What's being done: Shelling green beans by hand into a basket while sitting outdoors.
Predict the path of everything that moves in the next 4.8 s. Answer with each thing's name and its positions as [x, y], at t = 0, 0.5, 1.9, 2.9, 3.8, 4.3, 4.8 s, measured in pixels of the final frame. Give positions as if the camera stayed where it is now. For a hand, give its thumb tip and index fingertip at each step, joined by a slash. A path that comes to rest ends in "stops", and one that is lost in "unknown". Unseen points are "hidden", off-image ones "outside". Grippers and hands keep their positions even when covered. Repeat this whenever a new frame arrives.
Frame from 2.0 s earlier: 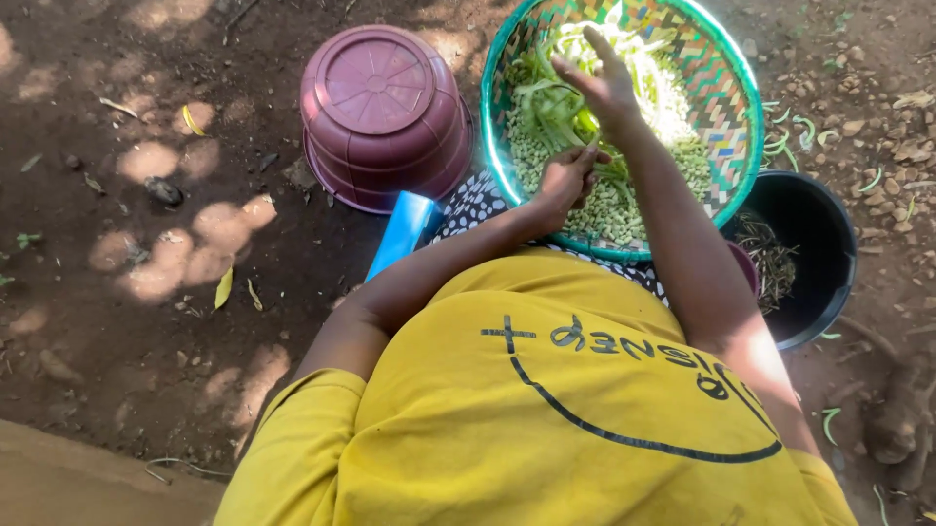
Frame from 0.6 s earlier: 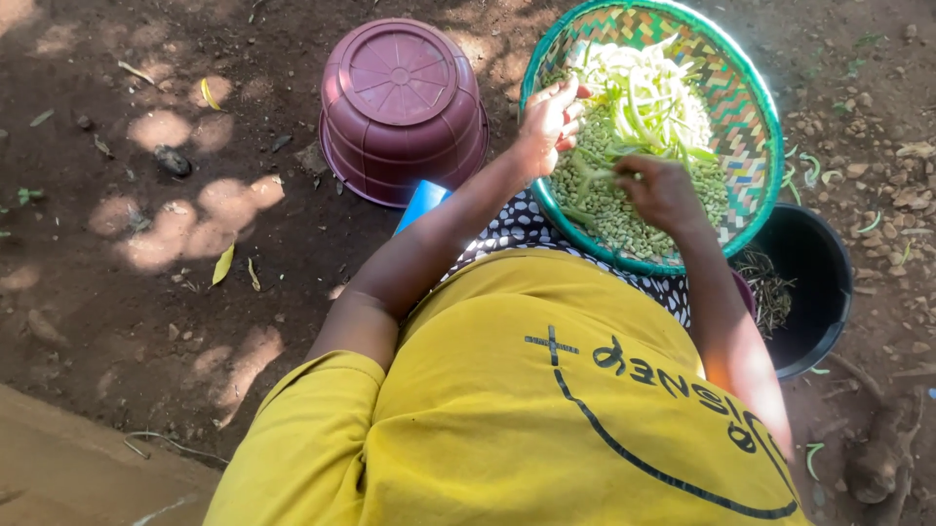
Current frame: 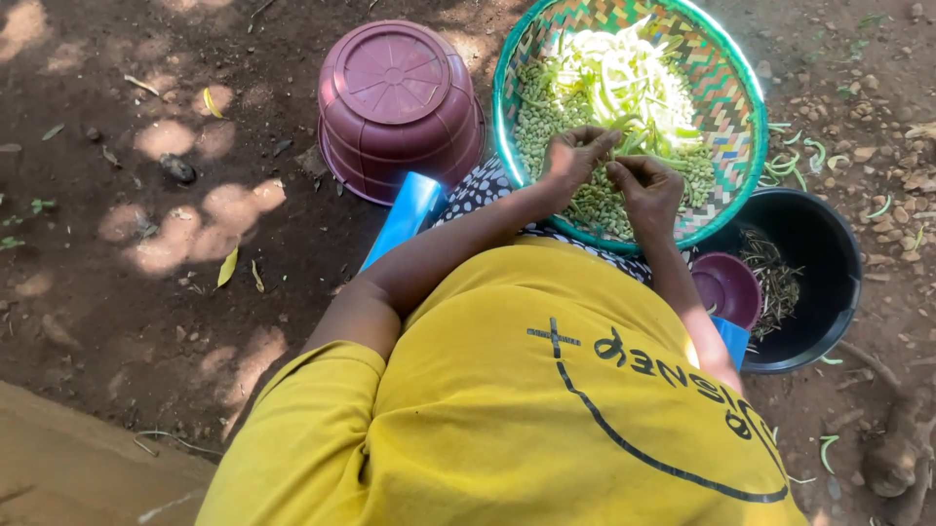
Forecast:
left hand: [617, 130]/[613, 140] [627, 140]/[623, 150] [563, 195]/[563, 177] [606, 123]/[598, 111] [572, 104]/[586, 111] [620, 134]/[610, 137] [629, 142]/[625, 147]
right hand: [609, 160]/[612, 159] [624, 158]/[606, 176] [641, 167]/[648, 158] [580, 218]/[577, 199] [580, 182]/[582, 179] [634, 159]/[632, 159] [628, 170]/[625, 168]

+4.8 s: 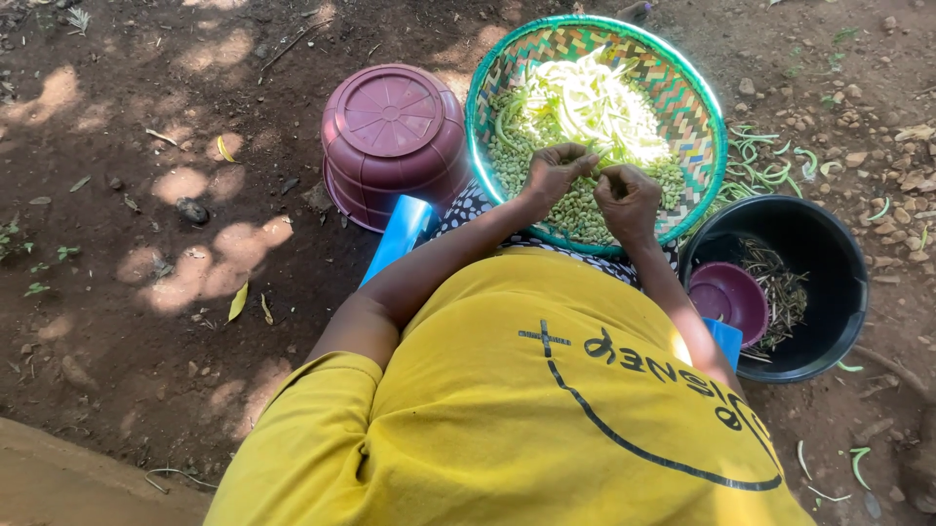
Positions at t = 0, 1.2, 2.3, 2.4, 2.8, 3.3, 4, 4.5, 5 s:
left hand: [600, 149]/[599, 154] [590, 162]/[597, 172] [600, 171]/[603, 174] [598, 173]/[604, 177] [587, 170]/[593, 174] [584, 163]/[595, 168] [604, 169]/[598, 177] [591, 167]/[591, 172] [563, 142]/[580, 155]
right hand: [603, 174]/[599, 173] [608, 165]/[609, 165] [614, 177]/[607, 178] [610, 177]/[607, 179] [599, 173]/[594, 175] [598, 170]/[601, 170] [606, 177]/[598, 180] [585, 174]/[596, 150] [639, 155]/[654, 134]

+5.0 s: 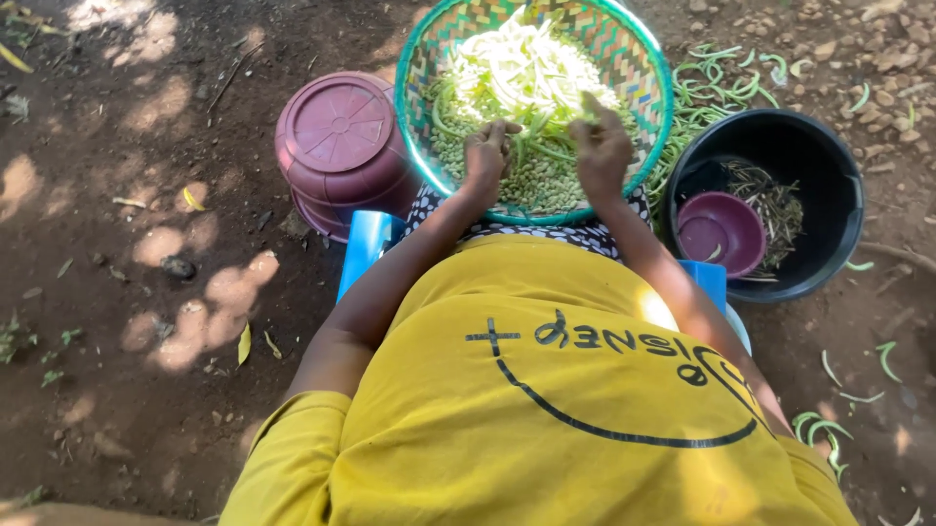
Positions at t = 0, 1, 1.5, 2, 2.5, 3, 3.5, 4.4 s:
bunch of green bean pods: [524, 76] [524, 76] [524, 76] [518, 84] [513, 87] [489, 84] [484, 85] [502, 80]
left hand: [499, 121]/[519, 130] [475, 111]/[494, 116] [439, 98]/[454, 98] [457, 101]/[475, 107] [463, 107]/[481, 112] [476, 106]/[496, 112] [487, 110]/[503, 119] [536, 143]/[542, 141]
right hand: [576, 117]/[586, 91] [574, 121]/[572, 120] [577, 151]/[557, 114] [546, 144]/[546, 144] [564, 109]/[605, 87] [509, 132]/[502, 81] [547, 101]/[544, 56] [570, 147]/[573, 132]

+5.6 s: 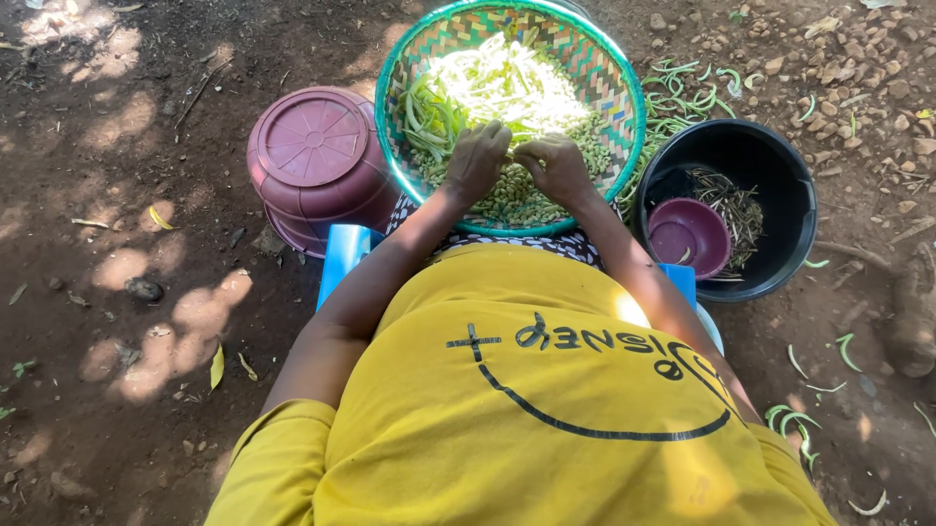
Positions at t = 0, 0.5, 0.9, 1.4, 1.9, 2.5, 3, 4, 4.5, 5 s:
left hand: [507, 162]/[500, 146] [515, 160]/[511, 147] [525, 158]/[512, 151] [523, 149]/[523, 136] [521, 150]/[525, 142] [511, 144]/[509, 143] [516, 153]/[512, 148] [519, 144]/[518, 148] [525, 157]/[519, 158] [519, 155]/[519, 150]
right hand: [511, 156]/[512, 151] [519, 147]/[515, 157] [520, 139]/[522, 147] [517, 140]/[524, 131] [529, 136]/[525, 131] [507, 150]/[513, 129] [514, 138]/[512, 147] [529, 136]/[528, 145] [519, 143]/[518, 149] [530, 132]/[522, 149]

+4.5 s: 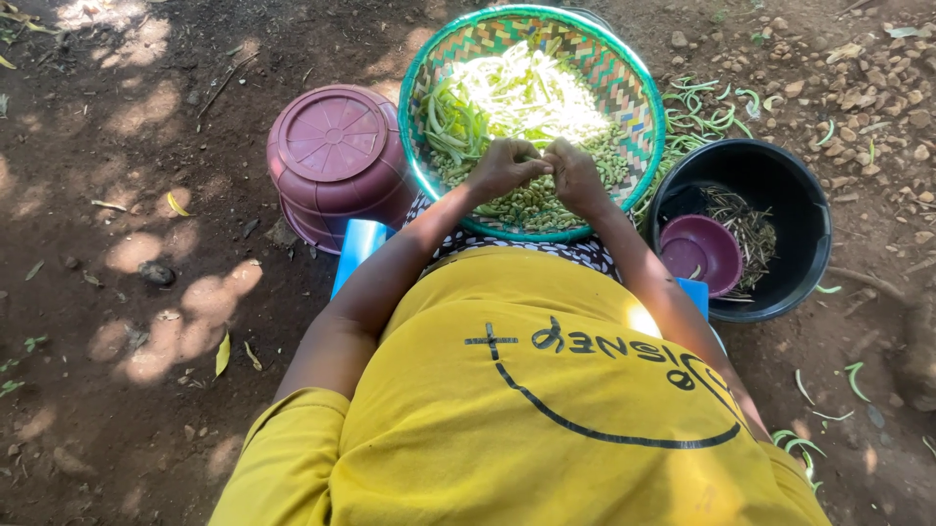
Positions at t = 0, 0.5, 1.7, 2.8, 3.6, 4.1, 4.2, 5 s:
green bean pod: [546, 158] [545, 158] [593, 135] hidden hidden hidden hidden hidden
left hand: [550, 165]/[544, 167] [544, 163]/[544, 159] [519, 150]/[519, 136] [537, 129]/[536, 143] [524, 146]/[523, 121] [535, 138]/[526, 139] [536, 138]/[529, 141] [550, 146]/[540, 150]
right hand: [546, 152]/[544, 157] [557, 141]/[547, 158] [584, 153]/[584, 144] [543, 147]/[543, 143] [543, 152]/[544, 155] [561, 138]/[555, 151] [566, 135]/[554, 133] [572, 137]/[570, 143]

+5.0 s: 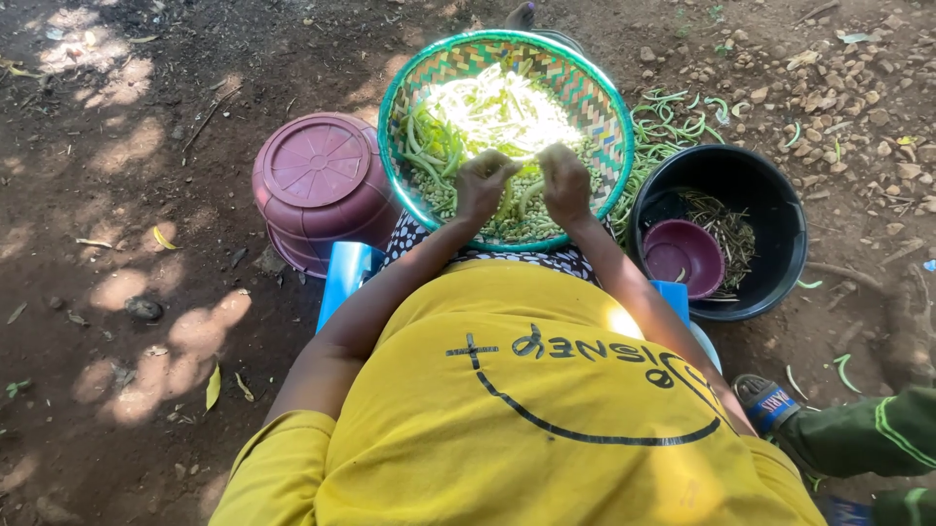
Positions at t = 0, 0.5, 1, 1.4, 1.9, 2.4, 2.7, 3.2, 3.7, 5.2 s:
green bean pod: [526, 165] [520, 160] [538, 172] [582, 155] hidden hidden hidden hidden hidden hidden
left hand: [522, 162]/[514, 166] [519, 160]/[517, 162] [525, 192]/[521, 156] [509, 203]/[508, 194] [496, 197]/[502, 188] [509, 169]/[513, 174] [508, 177]/[516, 180] [495, 161]/[495, 154] [527, 172]/[521, 161] [508, 167]/[516, 162]
right hand: [543, 153]/[541, 158] [508, 183]/[517, 167] [557, 154]/[548, 146] [575, 144]/[571, 141] [521, 194]/[521, 182] [529, 161]/[525, 164] [553, 148]/[546, 150] [510, 220]/[507, 199] [517, 168]/[522, 156] [516, 171]/[515, 181]

